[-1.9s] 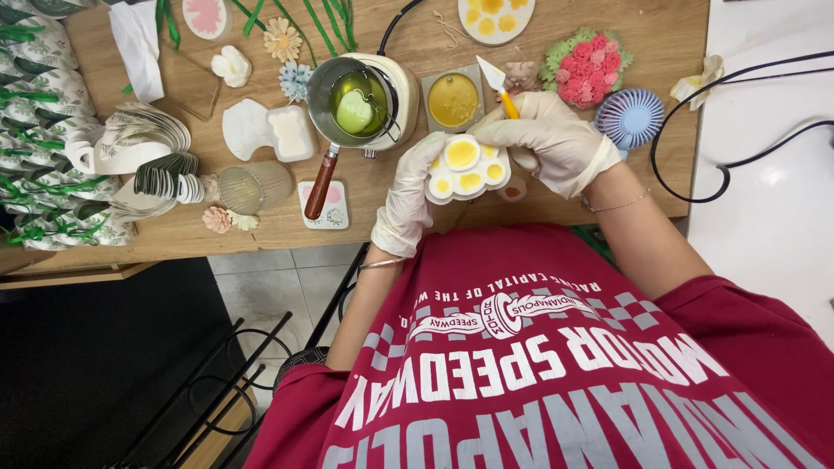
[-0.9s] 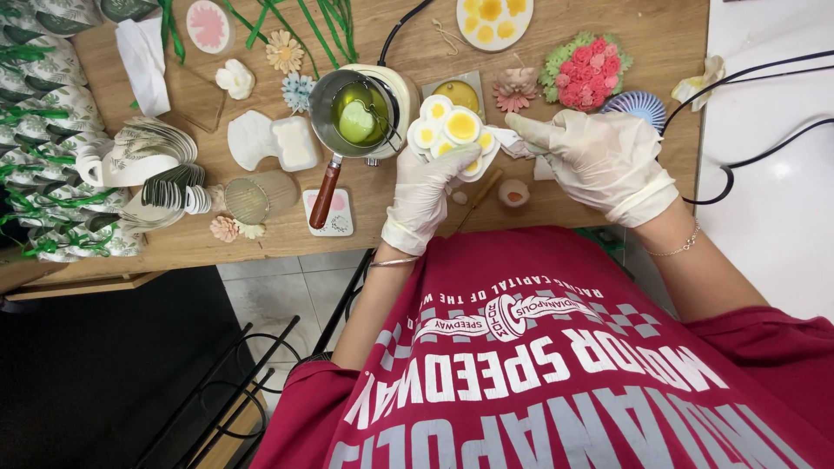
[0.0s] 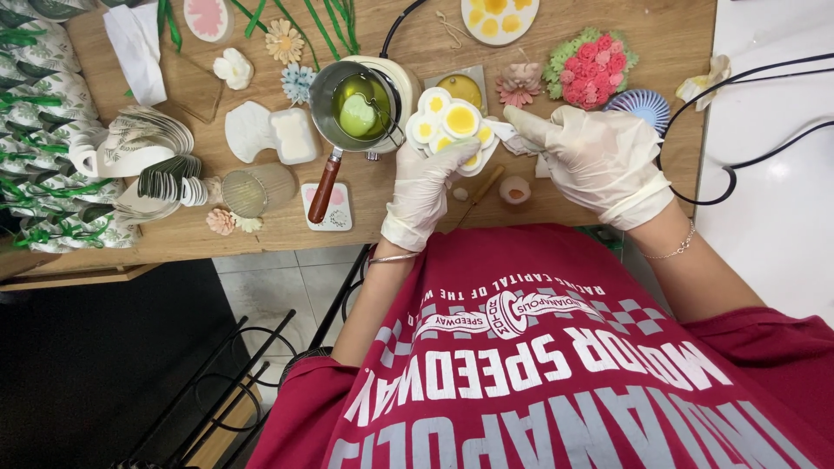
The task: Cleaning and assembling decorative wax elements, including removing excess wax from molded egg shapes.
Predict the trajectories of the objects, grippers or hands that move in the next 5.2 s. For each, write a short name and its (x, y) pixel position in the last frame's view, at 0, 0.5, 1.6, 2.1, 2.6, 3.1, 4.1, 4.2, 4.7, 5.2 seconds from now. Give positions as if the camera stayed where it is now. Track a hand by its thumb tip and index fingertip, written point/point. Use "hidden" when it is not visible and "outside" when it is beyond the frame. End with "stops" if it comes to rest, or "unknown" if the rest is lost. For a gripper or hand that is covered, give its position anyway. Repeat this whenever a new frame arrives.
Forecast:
yellow-handled craft knife: (512, 133) (513, 140) (507, 137) (507, 135) (497, 140) (493, 124) stops
left hand: (471, 145)/(457, 111) (472, 147)/(457, 114) (469, 141)/(456, 109) (467, 142)/(453, 111) (469, 140)/(456, 110) (468, 130)/(447, 100) stops
right hand: (552, 139)/(513, 107) (544, 157)/(508, 116) (545, 151)/(502, 119) (546, 143)/(503, 110) (537, 145)/(486, 114) (526, 148)/(491, 98) (524, 153)/(493, 97) stops

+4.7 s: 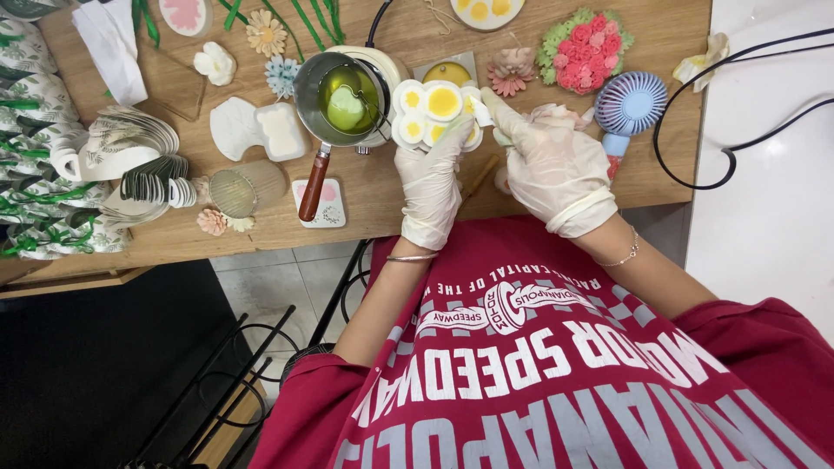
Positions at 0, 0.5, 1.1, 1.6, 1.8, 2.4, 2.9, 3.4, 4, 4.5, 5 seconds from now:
right hand: (521, 146)/(487, 92) (522, 146)/(487, 89) (527, 141)/(488, 95) (518, 138)/(485, 86) (516, 138)/(484, 89) (514, 135)/(486, 84) (539, 130)/(485, 87) (523, 128)/(488, 78) (516, 131)/(487, 78) (516, 133)/(485, 82) (520, 143)/(491, 81)

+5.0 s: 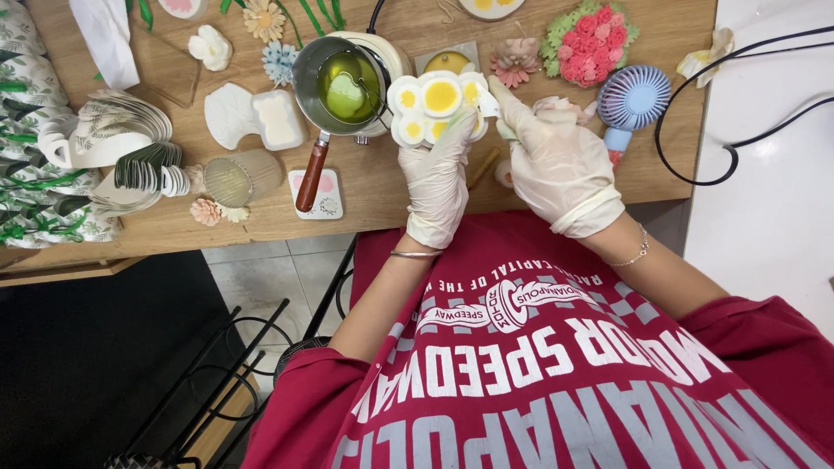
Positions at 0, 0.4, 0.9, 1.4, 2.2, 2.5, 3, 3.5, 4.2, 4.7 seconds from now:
white silicone mold with yellow wax circles: (437, 109) (438, 110) (437, 113) (433, 112) (426, 97) (427, 86) (431, 95) (418, 100) (412, 103) (411, 98)
yellow-handled craft knife: (491, 108) (490, 110) (489, 110) (486, 120) (481, 105) (475, 103) (467, 113) (481, 112) (469, 114) (473, 116)
left hand: (464, 119)/(440, 90) (465, 119)/(442, 91) (467, 121)/(438, 91) (461, 127)/(449, 106) (458, 116)/(444, 87) (445, 112)/(415, 63) (447, 119)/(419, 75) (447, 119)/(419, 83) (445, 122)/(421, 89) (442, 112)/(417, 80)
right hand: (519, 144)/(491, 81) (516, 143)/(493, 89) (515, 144)/(492, 84) (511, 133)/(479, 88) (489, 123)/(471, 101) (481, 121)/(469, 94) (502, 143)/(478, 103) (496, 126)/(479, 100) stops

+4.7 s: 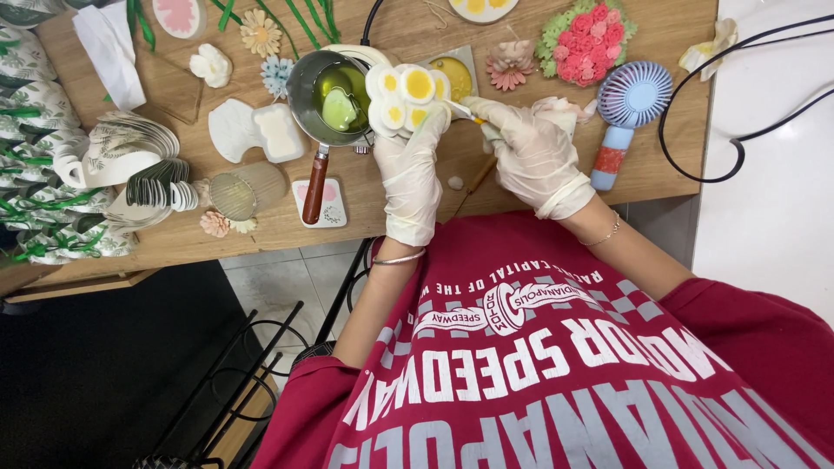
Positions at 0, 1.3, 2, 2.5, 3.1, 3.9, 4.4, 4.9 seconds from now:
white silicone mold with yellow wax circles: (407, 99) (422, 95) (424, 97) (424, 97) (422, 96) (422, 95) (411, 104) (386, 182)
yellow-handled craft knife: (470, 115) (464, 113) (461, 116) (477, 116) (481, 106) (494, 110) (476, 117) (469, 123)
left hand: (439, 112)/(412, 80) (457, 124)/(435, 83) (459, 122)/(428, 78) (458, 125)/(430, 82) (461, 132)/(426, 83) (457, 122)/(425, 81) (450, 128)/(414, 88) (408, 210)/(378, 169)
right hand: (492, 126)/(470, 98) (482, 125)/(464, 97) (490, 136)/(469, 107) (501, 132)/(486, 119) (502, 132)/(482, 105) (513, 133)/(497, 104) (494, 129)/(482, 103) (477, 139)/(486, 116)

